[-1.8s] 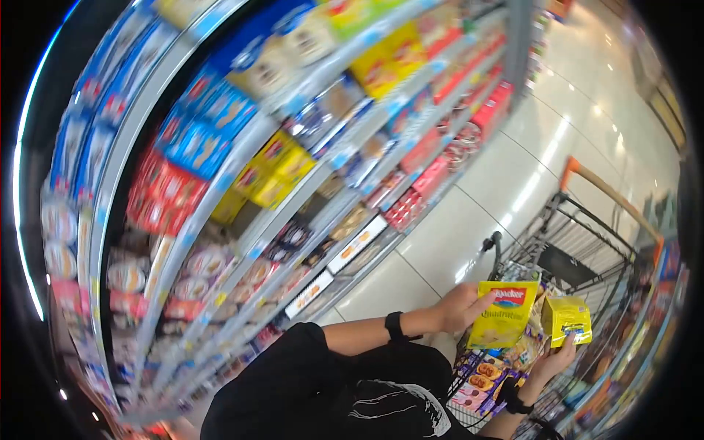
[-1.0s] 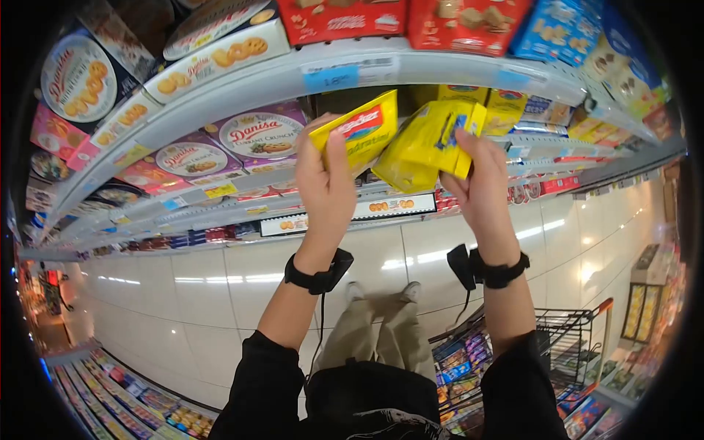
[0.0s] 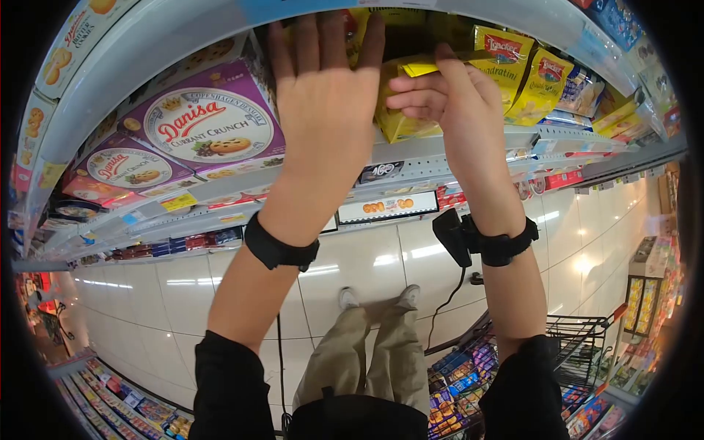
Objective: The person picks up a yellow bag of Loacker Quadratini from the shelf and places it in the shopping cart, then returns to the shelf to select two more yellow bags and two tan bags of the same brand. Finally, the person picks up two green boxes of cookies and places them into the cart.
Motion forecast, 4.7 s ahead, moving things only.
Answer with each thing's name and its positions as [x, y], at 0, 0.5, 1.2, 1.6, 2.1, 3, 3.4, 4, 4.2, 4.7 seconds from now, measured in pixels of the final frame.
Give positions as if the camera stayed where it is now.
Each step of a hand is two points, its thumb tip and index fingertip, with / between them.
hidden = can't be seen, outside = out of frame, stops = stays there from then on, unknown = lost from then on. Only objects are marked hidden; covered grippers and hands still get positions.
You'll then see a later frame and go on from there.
yellow Loacker Quadratini bag: [354, 35] [358, 47] [364, 83] [366, 90] [346, 95] [314, 78] stops
yellow Loacker Quadratini bag: [412, 101] [412, 97] [410, 73] [421, 72] stops
tan Loacker Quadratini bag: hidden hidden hidden hidden hidden hidden [584, 391] [506, 371] [504, 368] [553, 379]
left hand: [352, 77]/[395, 19] [350, 83]/[385, 24] [353, 54]/[373, 5] [375, 42]/[379, 15] [392, 30]/[391, 4] [453, 228]/[478, 203] [529, 340]/[537, 334] [550, 385]/[553, 385] [547, 383]/[550, 382] [554, 389]/[565, 375]
right hand: [440, 50]/[414, 67] [454, 42]/[420, 56] [435, 28]/[401, 43] [455, 121]/[437, 125] [430, 123]/[431, 114] [484, 300]/[478, 297] [560, 433]/[559, 426] [507, 378]/[502, 381] [503, 379]/[498, 382] [547, 402]/[540, 404]

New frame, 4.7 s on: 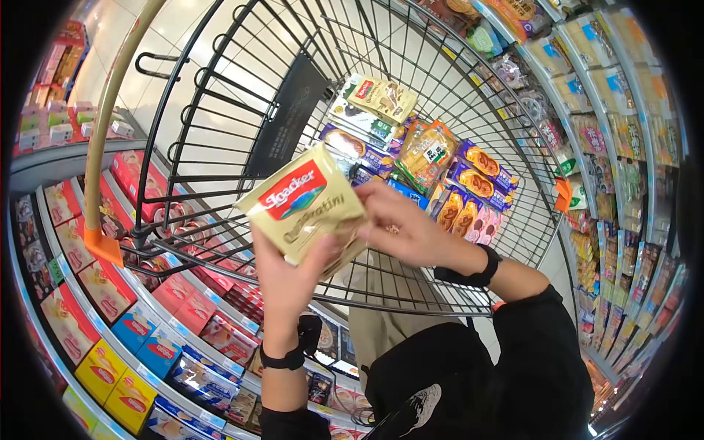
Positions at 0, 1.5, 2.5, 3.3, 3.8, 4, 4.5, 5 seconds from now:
tan Loacker Quadratini bag: [307, 211] [314, 356] outside [316, 378] [312, 394] [301, 397] [289, 400] [290, 394]
tan Loacker Quadratini bag: [384, 98] [368, 122] outside [278, 380] [278, 399] [271, 408] [264, 414] [268, 418]
left hand: [321, 234]/[276, 200] [330, 361]/[260, 334] outside [322, 383]/[306, 389] [320, 405]/[297, 404] [312, 407]/[294, 410] [297, 406]/[289, 416] [296, 399]/[289, 407]
right hand: [363, 228]/[376, 225] [393, 138]/[381, 122] outside [289, 382]/[269, 381] [297, 388]/[274, 404] [286, 402]/[266, 409] [272, 414]/[252, 421] [271, 410]/[275, 434]

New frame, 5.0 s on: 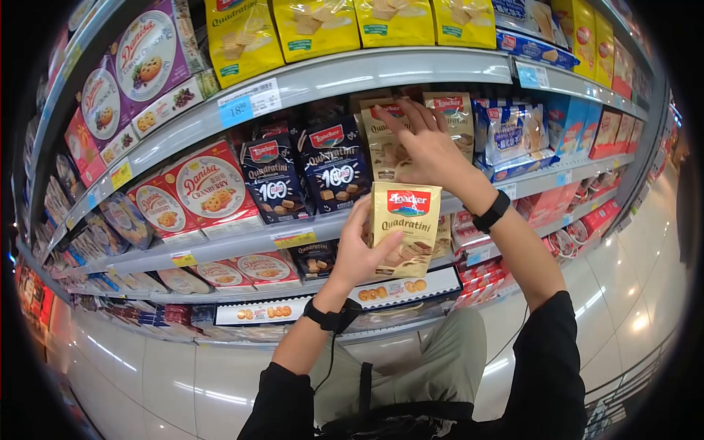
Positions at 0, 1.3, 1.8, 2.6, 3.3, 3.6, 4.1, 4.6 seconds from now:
tan Loacker Quadratini bag: [404, 230] [389, 217] [456, 126] [444, 144] [457, 150] stops
left hand: [399, 234]/[384, 198] [388, 223]/[371, 196] [412, 197]/[394, 160] [405, 224]/[401, 201] [428, 260]/[432, 244] [476, 306]/[479, 285] [504, 382]/[514, 376] outside
right hand: [405, 163]/[380, 110] [412, 186]/[404, 129] [462, 147]/[467, 103] [450, 169]/[436, 156] [447, 261]/[450, 244] [478, 303]/[479, 295] [507, 373]/[513, 364] outside

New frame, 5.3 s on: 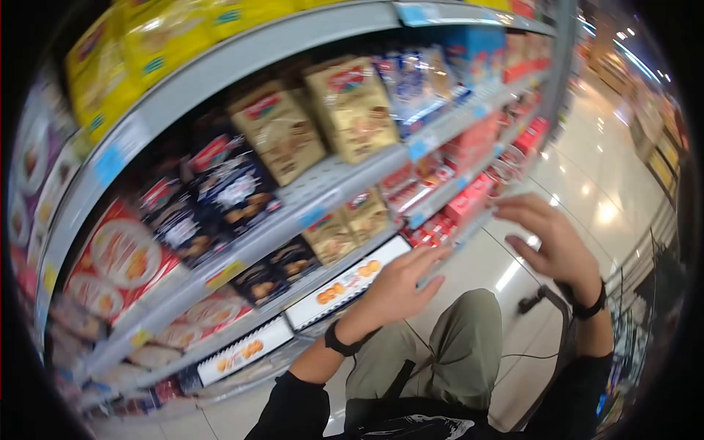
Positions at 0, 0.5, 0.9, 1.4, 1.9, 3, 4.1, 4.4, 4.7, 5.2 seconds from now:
tan Loacker Quadratini bag: [279, 132] [281, 132] [292, 132] [295, 134] [290, 137] [297, 144] stops
left hand: [441, 280]/[447, 250] [321, 224]/[316, 201] [317, 224]/[312, 204] [318, 223]/[310, 197] [320, 223]/[311, 198] [321, 220]/[309, 194] [317, 225]/[305, 195] [318, 227]/[302, 195] [321, 228]/[305, 195] [333, 236]/[335, 226]
right hand: [513, 238]/[503, 215] [281, 109]/[252, 84] [272, 101]/[266, 91] [298, 82]/[281, 72] [262, 98]/[262, 95] [284, 132]/[267, 103] [254, 86]/[269, 87] [260, 84]/[272, 79] [250, 83]/[255, 81] [411, 125]/[394, 100]

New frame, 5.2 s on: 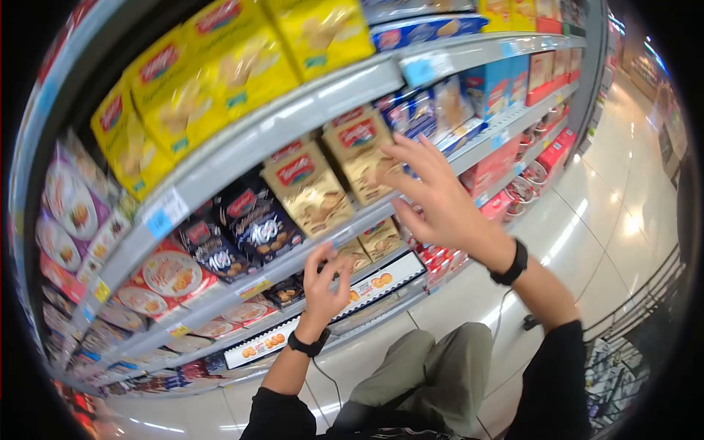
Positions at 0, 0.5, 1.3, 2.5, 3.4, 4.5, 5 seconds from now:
wire shopping cart with orange corners: [627, 363] [627, 363] [627, 363] [627, 363] [596, 423] hidden hidden
left hand: [343, 269]/[345, 263] [583, 330]/[606, 301] unknown
right hand: [404, 203]/[389, 184] [646, 359]/[658, 336] unknown

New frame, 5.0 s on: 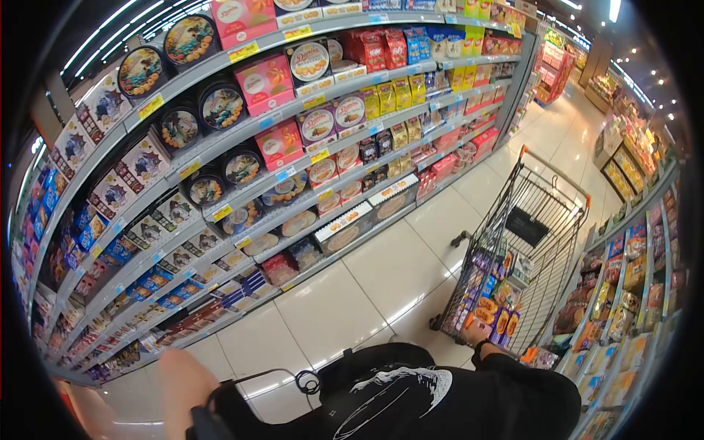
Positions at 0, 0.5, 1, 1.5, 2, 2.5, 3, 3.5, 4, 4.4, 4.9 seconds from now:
wire shopping cart with orange corners: [512, 266] [504, 279] [492, 284] [488, 290] [494, 284] [470, 284] [443, 281] [438, 281] [431, 274] [423, 278] [413, 283]

